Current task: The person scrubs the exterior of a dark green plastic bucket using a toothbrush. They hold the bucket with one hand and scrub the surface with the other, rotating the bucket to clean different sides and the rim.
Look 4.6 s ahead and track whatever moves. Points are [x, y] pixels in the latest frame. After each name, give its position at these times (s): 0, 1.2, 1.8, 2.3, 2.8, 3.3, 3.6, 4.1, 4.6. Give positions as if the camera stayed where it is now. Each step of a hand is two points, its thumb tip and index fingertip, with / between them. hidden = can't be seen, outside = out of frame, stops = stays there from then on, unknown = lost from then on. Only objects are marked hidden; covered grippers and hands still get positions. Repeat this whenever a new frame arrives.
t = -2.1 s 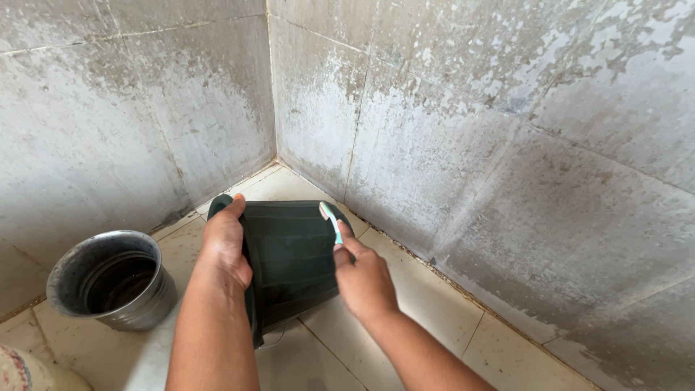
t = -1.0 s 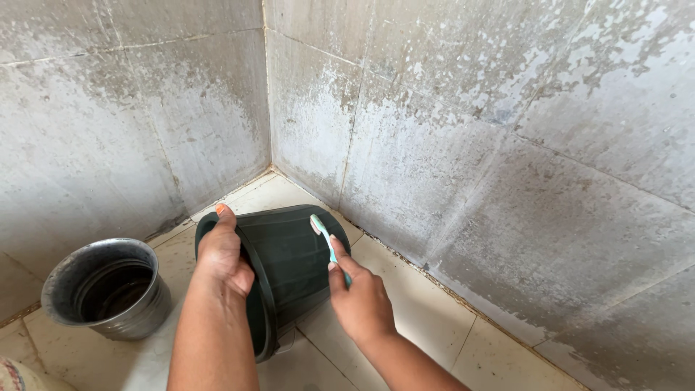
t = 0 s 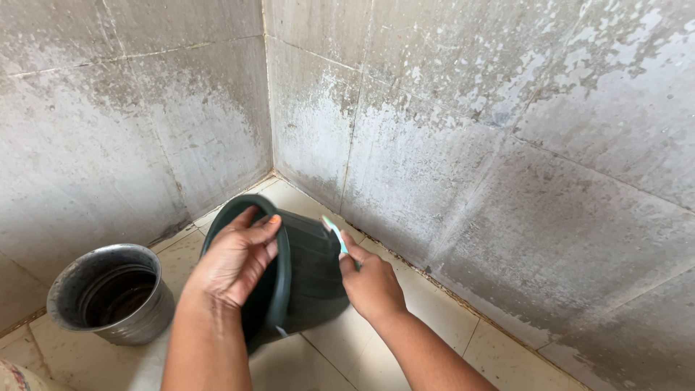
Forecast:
dark green plastic bucket: [285, 272] [234, 274] [277, 273] [300, 267] [297, 264] [295, 267] [298, 267] [297, 264] [292, 268]
white and teal toothbrush: [341, 243] [308, 242] [298, 210] [294, 252] [285, 260] [325, 244] [304, 246] [280, 254] [316, 244]
left hand: [276, 219]/[267, 210] [304, 218]/[276, 213] [300, 211]/[285, 207] [249, 222]/[265, 219] [248, 217]/[257, 215] [257, 219]/[265, 215] stops
right hand: [344, 262]/[344, 240] [307, 255]/[308, 230] [304, 240]/[306, 213] [303, 277]/[301, 245] [296, 280]/[298, 252] [326, 263]/[330, 240] [309, 266]/[312, 241] [287, 272]/[289, 245] [314, 259]/[320, 238]

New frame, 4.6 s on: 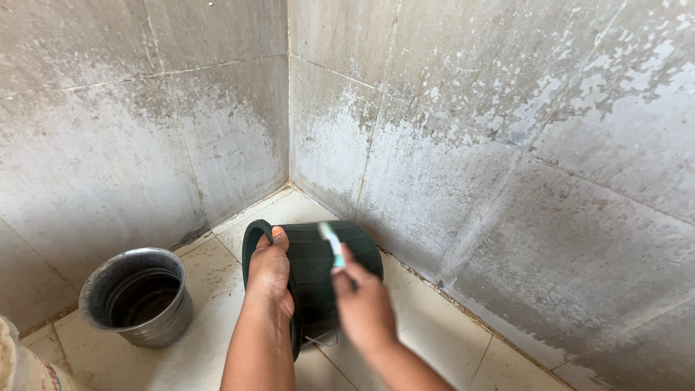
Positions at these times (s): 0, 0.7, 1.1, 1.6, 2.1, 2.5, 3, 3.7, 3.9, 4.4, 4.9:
dark green plastic bucket: [313, 277] [312, 277] [309, 280] [304, 278] [305, 274] [310, 276] [306, 277] [302, 280] [299, 281] [297, 270] [301, 278]
white and teal toothbrush: [337, 254] [322, 256] [373, 252] [318, 257] [293, 265] [370, 254] [328, 259] [343, 261] [360, 254] [287, 271] [318, 250]
left hand: [277, 228]/[288, 227] [271, 226]/[279, 225] [266, 229]/[273, 230] [260, 229]/[269, 230] [258, 228]/[265, 239] [267, 231]/[264, 239] [263, 228]/[270, 241] [253, 232]/[259, 250] [276, 228]/[270, 251] [261, 230]/[262, 243] [271, 227]/[264, 227]
right hand: [336, 269]/[341, 249] [326, 278]/[330, 256] [366, 264]/[371, 247] [322, 280]/[322, 257] [305, 284]/[306, 258] [364, 262]/[368, 242] [329, 280]/[334, 256] [338, 282]/[344, 260] [357, 267]/[365, 250] [297, 293]/[301, 262] [320, 266]/[325, 243]

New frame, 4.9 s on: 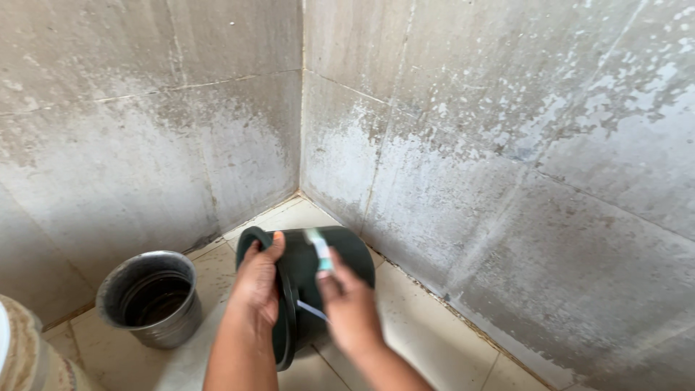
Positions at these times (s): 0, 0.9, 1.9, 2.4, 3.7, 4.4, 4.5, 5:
dark green plastic bucket: [306, 285] [300, 278] [300, 280] [305, 277] [304, 278] [296, 269] [293, 266] [305, 282]
white and teal toothbrush: [324, 258] [300, 269] [357, 260] [302, 271] [309, 268] [324, 266] [320, 272] [354, 262]
left hand: [279, 234]/[272, 234] [256, 234]/[253, 234] [261, 225]/[251, 231] [257, 226]/[274, 267] [256, 224]/[272, 267] [291, 234]/[286, 242] [299, 243]/[282, 243] [281, 257]/[283, 250]
right hand: [325, 274]/[331, 252] [310, 289]/[307, 267] [357, 274]/[361, 260] [311, 288]/[308, 265] [322, 286]/[318, 265] [326, 285]/[328, 266] [324, 288]/[325, 268] [354, 279]/[356, 262]

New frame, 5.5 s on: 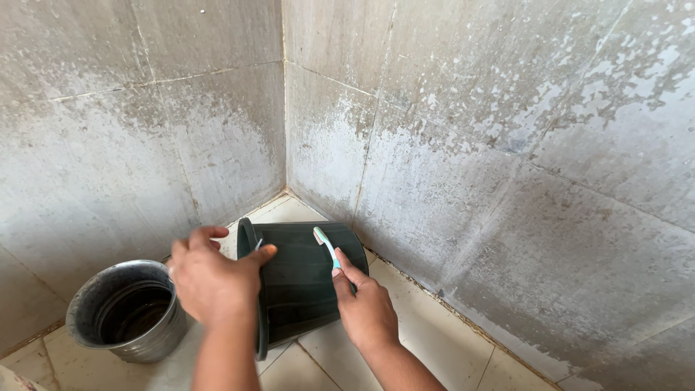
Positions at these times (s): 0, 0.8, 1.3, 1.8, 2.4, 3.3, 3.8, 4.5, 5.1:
dark green plastic bucket: [300, 280] [299, 269] [300, 278] [306, 275] [306, 276] [308, 271] [301, 268] [301, 262] [306, 274]
white and teal toothbrush: [333, 256] [333, 254] [291, 267] [324, 253] [372, 265] [348, 258] [353, 256] [352, 256] [341, 255]
left hand: [267, 254]/[231, 241] [261, 255]/[237, 225] [260, 248]/[240, 230] [266, 266]/[246, 214] [263, 271]/[255, 227] [263, 258]/[249, 224] [259, 257]/[237, 258] [262, 252]/[255, 255] [269, 242]/[277, 265]
right hand: [335, 271]/[336, 255] [338, 271]/[338, 255] [298, 286]/[299, 262] [324, 270]/[330, 249] [369, 274]/[378, 260] [344, 279]/[350, 259] [348, 273]/[356, 255] [345, 273]/[355, 254] [337, 277]/[344, 255]

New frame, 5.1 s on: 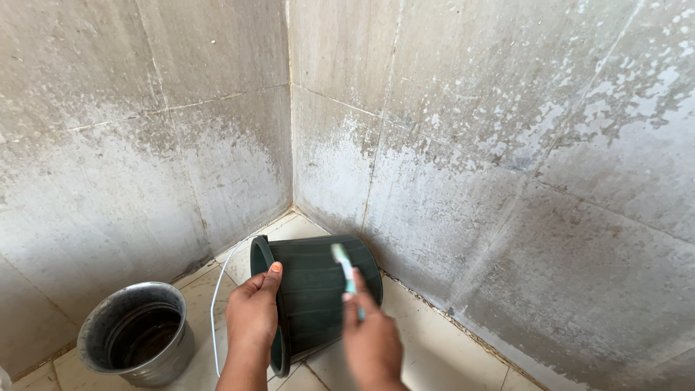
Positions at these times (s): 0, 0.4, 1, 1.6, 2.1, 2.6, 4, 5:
white and teal toothbrush: [347, 276] [295, 294] [304, 296] [345, 284] [365, 276] [329, 278] [346, 281] [313, 284]
left hand: [276, 263]/[284, 287] [275, 259]/[285, 281] [272, 259]/[286, 278] [284, 265]/[291, 279] [288, 272]/[278, 288] [274, 259]/[284, 281] [278, 270]/[254, 259] [278, 267]/[260, 259]
right hand: [344, 299]/[351, 276] [303, 316]/[306, 282] [313, 313]/[319, 284] [345, 305]/[351, 281] [361, 292]/[368, 272] [329, 298]/[335, 278] [343, 298]/[352, 275] [315, 305]/[322, 277]

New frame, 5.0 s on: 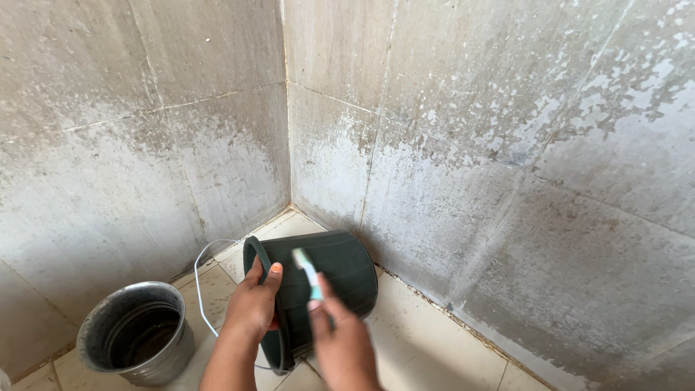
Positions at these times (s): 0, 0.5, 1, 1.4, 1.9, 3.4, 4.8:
dark green plastic bucket: [311, 291] [325, 299] [326, 293] [325, 289] [321, 291] [328, 284] [325, 292]
white and teal toothbrush: [313, 282] [365, 269] [332, 277] [325, 284] [366, 280] [321, 289] [302, 295]
left hand: [279, 266]/[261, 258] [298, 281]/[285, 279] [290, 263]/[275, 260] [288, 261]/[274, 259] [284, 260]/[272, 256] [304, 282]/[269, 255] [282, 268]/[275, 254]
right hand: [315, 302]/[322, 275] [360, 285]/[368, 267] [336, 299]/[343, 276] [327, 305]/[335, 281] [356, 301]/[365, 280] [325, 311]/[332, 280] [305, 315]/[313, 281]

